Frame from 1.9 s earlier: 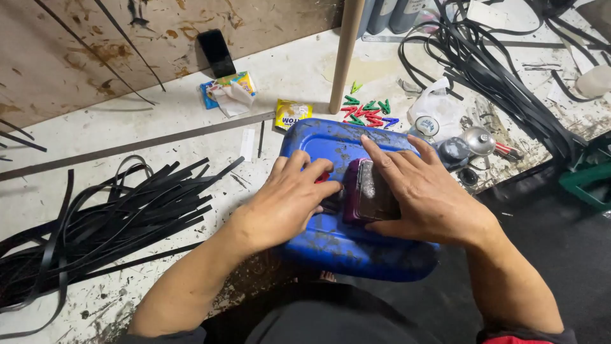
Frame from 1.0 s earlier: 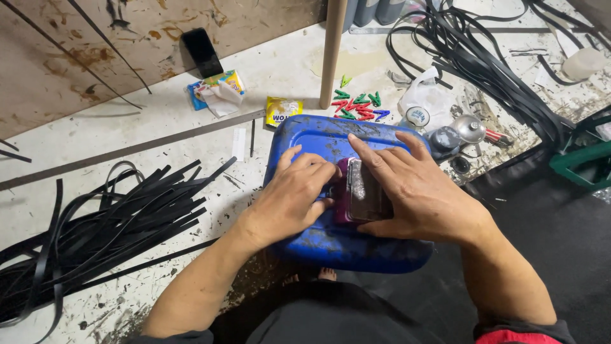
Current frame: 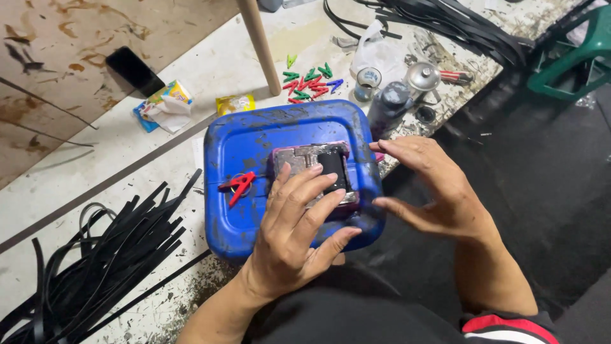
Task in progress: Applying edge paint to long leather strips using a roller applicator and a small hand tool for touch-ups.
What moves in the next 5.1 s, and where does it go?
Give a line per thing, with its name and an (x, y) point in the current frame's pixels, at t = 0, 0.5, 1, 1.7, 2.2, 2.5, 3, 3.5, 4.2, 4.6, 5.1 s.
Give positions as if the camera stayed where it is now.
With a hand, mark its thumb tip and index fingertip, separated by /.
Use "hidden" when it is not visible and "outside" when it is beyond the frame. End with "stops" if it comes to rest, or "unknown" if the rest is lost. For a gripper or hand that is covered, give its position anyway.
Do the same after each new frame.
thin metal touch-up tool: hidden hidden (336, 107) (321, 109) (326, 102) (351, 102) (378, 128) (361, 146) (383, 162) (413, 166) (426, 135)
left hand: (358, 230)/(342, 195) (354, 226)/(352, 203) (348, 224)/(342, 207) (342, 234)/(328, 217) (343, 229)/(328, 207) (344, 234)/(332, 209) (324, 233)/(320, 207) (320, 225)/(315, 202) (325, 228)/(318, 207) (382, 256)/(375, 238) (464, 206)/(464, 194)
right hand: (373, 201)/(383, 145) (395, 146)/(389, 139) (371, 147)/(367, 143) (324, 115)/(326, 111) (330, 110)/(329, 113) (357, 119)/(356, 117) (398, 133)/(393, 129) (386, 150)/(380, 146) (400, 172)/(398, 165) (422, 178)/(421, 173) (431, 147)/(430, 146)

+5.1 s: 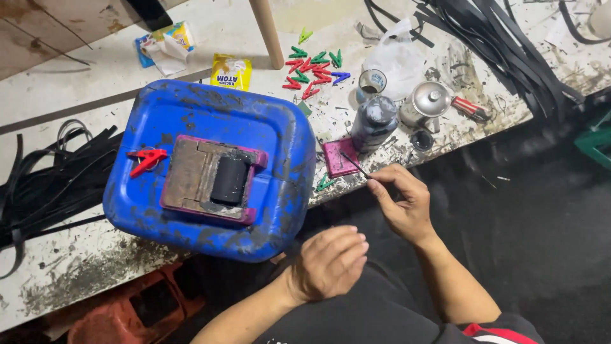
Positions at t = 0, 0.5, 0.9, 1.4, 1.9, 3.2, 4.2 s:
thin metal touch-up tool: (360, 169) (348, 149) (348, 144) (352, 138) (364, 131) (377, 168) (380, 170)
left hand: (363, 258)/(366, 246) (337, 177)/(329, 159) (332, 146)/(315, 130) (330, 147)/(315, 140) (336, 105)/(320, 92) (377, 143)/(372, 144) (380, 148)/(374, 148)
right hand: (370, 181)/(370, 180) (358, 161)/(356, 158) (357, 156)/(356, 153) (361, 153)/(360, 150) (371, 144)/(369, 141) (381, 171)/(376, 182) (387, 183)/(380, 185)

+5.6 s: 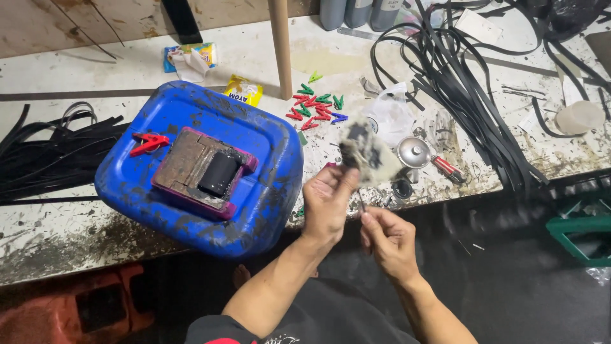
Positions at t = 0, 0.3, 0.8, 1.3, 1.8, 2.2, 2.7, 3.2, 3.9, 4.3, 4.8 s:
thin metal touch-up tool: (362, 203) (379, 216) (377, 203) (349, 191) (295, 207) (194, 221) (159, 202) (190, 206) (162, 216) (159, 219) (149, 214)
paint-stained rag: (368, 155) (366, 124) (332, 110) hidden hidden hidden hidden hidden hidden hidden hidden
left hand: (359, 169)/(356, 171) (354, 148)/(355, 141) (333, 135)/(324, 108) (352, 199)/(359, 182) (293, 201)/(303, 207) (180, 204)/(192, 223) (121, 197)/(126, 198) (142, 197)/(146, 184) (137, 217)/(140, 213) (152, 234)/(156, 225) (143, 215)/(146, 219)
right hand: (367, 214)/(356, 213) (381, 234)/(368, 233) (382, 218)/(370, 218) (357, 208)/(342, 209) (292, 233)/(294, 257) (203, 247)/(197, 222) (180, 229)/(183, 214) (189, 231)/(180, 223) (174, 239)/(165, 224) (158, 240)/(155, 257) (140, 241)/(141, 257)

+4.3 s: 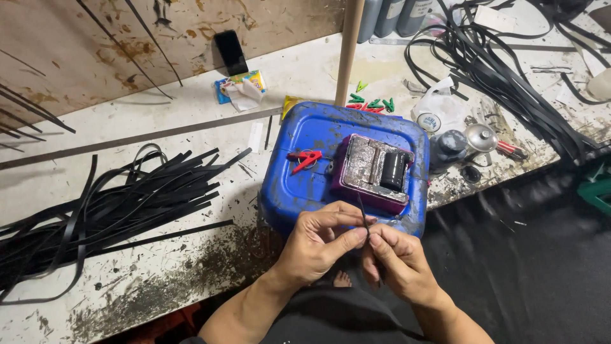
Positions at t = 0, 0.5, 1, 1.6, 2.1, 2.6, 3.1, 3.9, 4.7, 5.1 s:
thin metal touch-up tool: (365, 219) (352, 217) (352, 219) (362, 215) (370, 222) (366, 223) (368, 228) (369, 238) (378, 224) (378, 230)
left hand: (364, 233)/(369, 224) (351, 217)/(353, 221) (352, 208)/(355, 214) (362, 204)/(371, 198) (356, 220)/(352, 210) (365, 222)/(370, 212) (369, 212)/(372, 206) (368, 213)/(378, 212) (379, 237)/(385, 228) (373, 221)/(382, 214)
right hand: (373, 237)/(364, 255) (350, 242)/(346, 259) (349, 244)/(346, 239) (362, 237)/(365, 227) (370, 240)/(374, 231) (366, 237)/(369, 231) (368, 244)/(372, 238) (371, 257)/(372, 252) (383, 247)/(377, 250) (387, 250)/(376, 252)

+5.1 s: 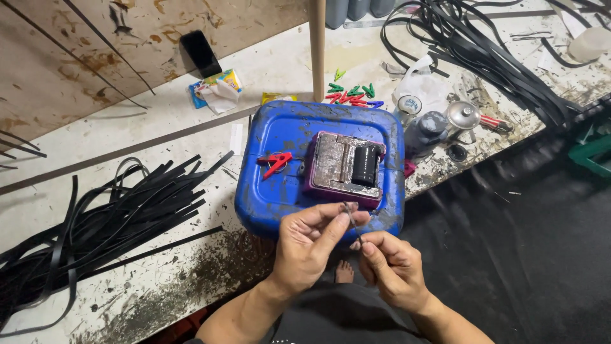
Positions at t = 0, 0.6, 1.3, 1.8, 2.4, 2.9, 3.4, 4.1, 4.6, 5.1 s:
thin metal touch-up tool: (355, 227) (350, 246) (415, 171) (400, 151) (399, 156) (398, 158) (390, 168) (399, 154) (399, 161) (393, 164)
left hand: (348, 219)/(356, 211) (323, 201)/(331, 199) (384, 235)/(370, 251) (382, 252)/(400, 252) (398, 254)/(393, 253) (389, 227)/(384, 240) stops
right hand: (367, 247)/(357, 249) (357, 263)/(359, 256) (426, 185)/(423, 177) (414, 163)/(408, 155) (414, 168)/(407, 159) (418, 170)/(413, 161) (406, 179)/(403, 169) (416, 168)/(411, 158) (417, 172)/(410, 163) (409, 174)/(405, 166)

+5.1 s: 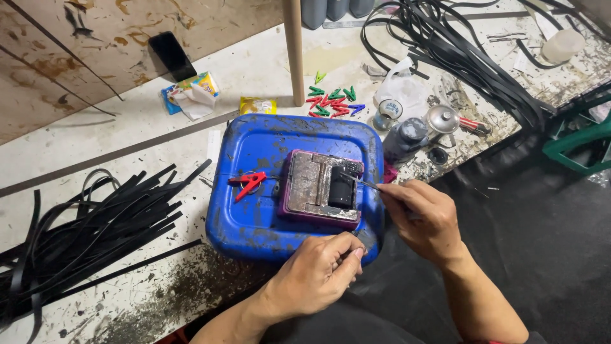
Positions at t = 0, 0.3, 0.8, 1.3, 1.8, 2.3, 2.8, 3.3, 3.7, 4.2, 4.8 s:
thin metal touch-up tool: (368, 184) (369, 190) (357, 193) (369, 195) (371, 163) (370, 165) (374, 147) (342, 121) (329, 123) (331, 131) (333, 146)
left hand: (359, 252)/(357, 264) (360, 254)/(358, 263) (362, 256)/(357, 265) (361, 260)/(356, 265) (363, 260)/(357, 265) (365, 260)/(358, 264) (364, 261)/(359, 263) (361, 263)/(357, 265) (362, 262)/(357, 265) (362, 262)/(355, 265) (347, 263)/(344, 267)
right hand: (384, 194)/(379, 187) (397, 199)/(385, 192) (378, 200)/(370, 193) (393, 203)/(383, 195) (407, 160)/(388, 162) (400, 159)/(384, 162) (396, 151)/(388, 143) (349, 133)/(347, 131) (334, 134)/(340, 136) (334, 140)/(346, 138) (347, 161)/(358, 165)

